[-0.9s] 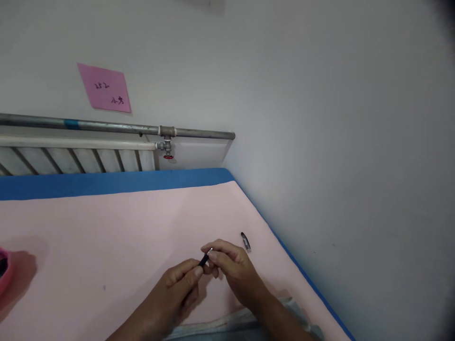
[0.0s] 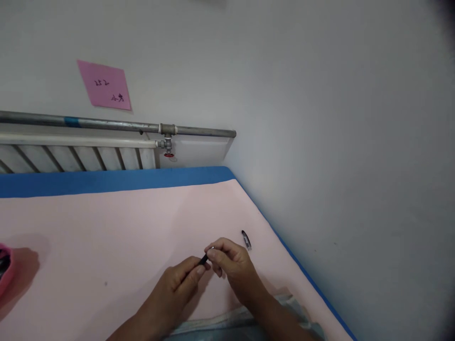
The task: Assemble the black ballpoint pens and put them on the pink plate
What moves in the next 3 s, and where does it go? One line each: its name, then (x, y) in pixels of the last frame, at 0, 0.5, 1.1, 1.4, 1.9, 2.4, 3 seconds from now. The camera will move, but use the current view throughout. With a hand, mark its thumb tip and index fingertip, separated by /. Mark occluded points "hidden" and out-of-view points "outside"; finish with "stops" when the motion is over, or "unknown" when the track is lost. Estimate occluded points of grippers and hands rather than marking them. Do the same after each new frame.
black ballpoint pen: (200, 264) (198, 263) (178, 260) (124, 266) (112, 269) (125, 270) (114, 276)
black and clear pen cap: (247, 240) (247, 240) (243, 234) (220, 229) (130, 242) (127, 247) (109, 262)
left hand: (205, 266)/(209, 274) (203, 266)/(209, 269) (178, 268)/(187, 260) (122, 271)/(141, 266) (105, 272)/(132, 264) (120, 273)/(140, 266) (122, 277)/(125, 286)
right hand: (209, 249)/(207, 254) (206, 249)/(203, 254) (245, 235)/(244, 239) (217, 226)/(215, 227) (142, 237)/(147, 236) (143, 240)/(143, 240) (125, 256)/(126, 263)

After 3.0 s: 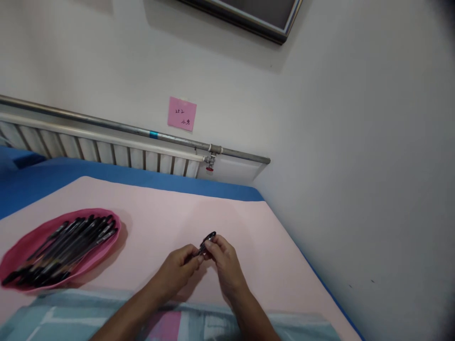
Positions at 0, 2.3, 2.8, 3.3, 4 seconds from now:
light blue patterned cloth: (185, 323) outside outside outside outside
right hand: (207, 240)/(206, 246) outside (361, 325)/(360, 334) (348, 316)/(338, 312) (266, 340)/(263, 307)

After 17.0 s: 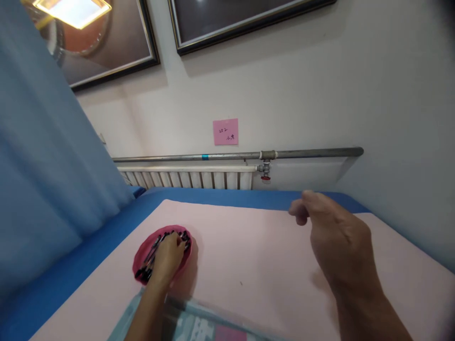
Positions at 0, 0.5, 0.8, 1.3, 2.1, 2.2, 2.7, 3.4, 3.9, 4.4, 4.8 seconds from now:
black ballpoint pen: hidden hidden (176, 235) (214, 259) (226, 261) (226, 260) hidden hidden hidden (230, 250) (231, 249)
black and clear pen cap: hidden hidden (179, 225) (216, 231) (228, 230) (228, 229) (228, 229) (228, 230) (227, 229) (228, 232) (232, 232)
left hand: (181, 238)/(182, 242) (183, 244)/(179, 248) (178, 232)/(177, 234) (215, 236)/(219, 244) (225, 243)/(229, 250) (225, 243)/(230, 251) (228, 241)/(234, 238) (231, 241)/(235, 239) (229, 241)/(235, 238) (230, 241)/(236, 242) (231, 244)/(237, 255)
right hand: (305, 194)/(295, 216) (274, 203)/(279, 225) (269, 205)/(277, 227) (219, 225)/(213, 237) (226, 229)/(220, 235) (226, 230)/(221, 237) (226, 229)/(223, 238) (227, 230)/(224, 239) (226, 229)/(223, 237) (229, 229)/(225, 234) (233, 225)/(229, 230)

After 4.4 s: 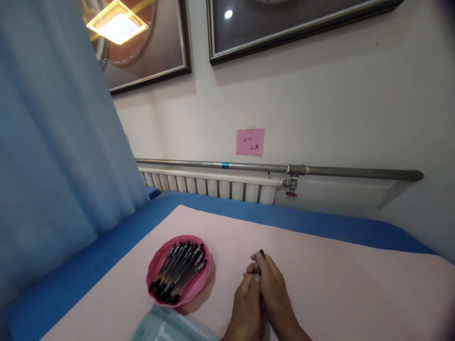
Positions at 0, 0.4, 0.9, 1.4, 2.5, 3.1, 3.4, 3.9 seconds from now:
black ballpoint pen: (259, 280) (262, 280) (265, 286) (261, 293) (244, 286) (230, 277) (232, 275) (237, 272)
black and clear pen cap: (261, 260) (266, 261) (274, 262) (280, 257) (269, 267) (244, 285) (242, 297) (238, 321)
left hand: (260, 270)/(265, 271) (263, 275)/(267, 289) (266, 282)/(268, 298) (261, 283)/(270, 286) (246, 268)/(252, 271) (236, 260)/(238, 262) (239, 264)/(240, 266) (244, 270)/(246, 275)
right hand: (258, 254)/(253, 259) (264, 250)/(257, 255) (275, 246)/(264, 251) (281, 244)/(270, 249) (260, 258)/(257, 256) (242, 285)/(238, 289) (238, 298)/(231, 296) (252, 261)/(248, 266)

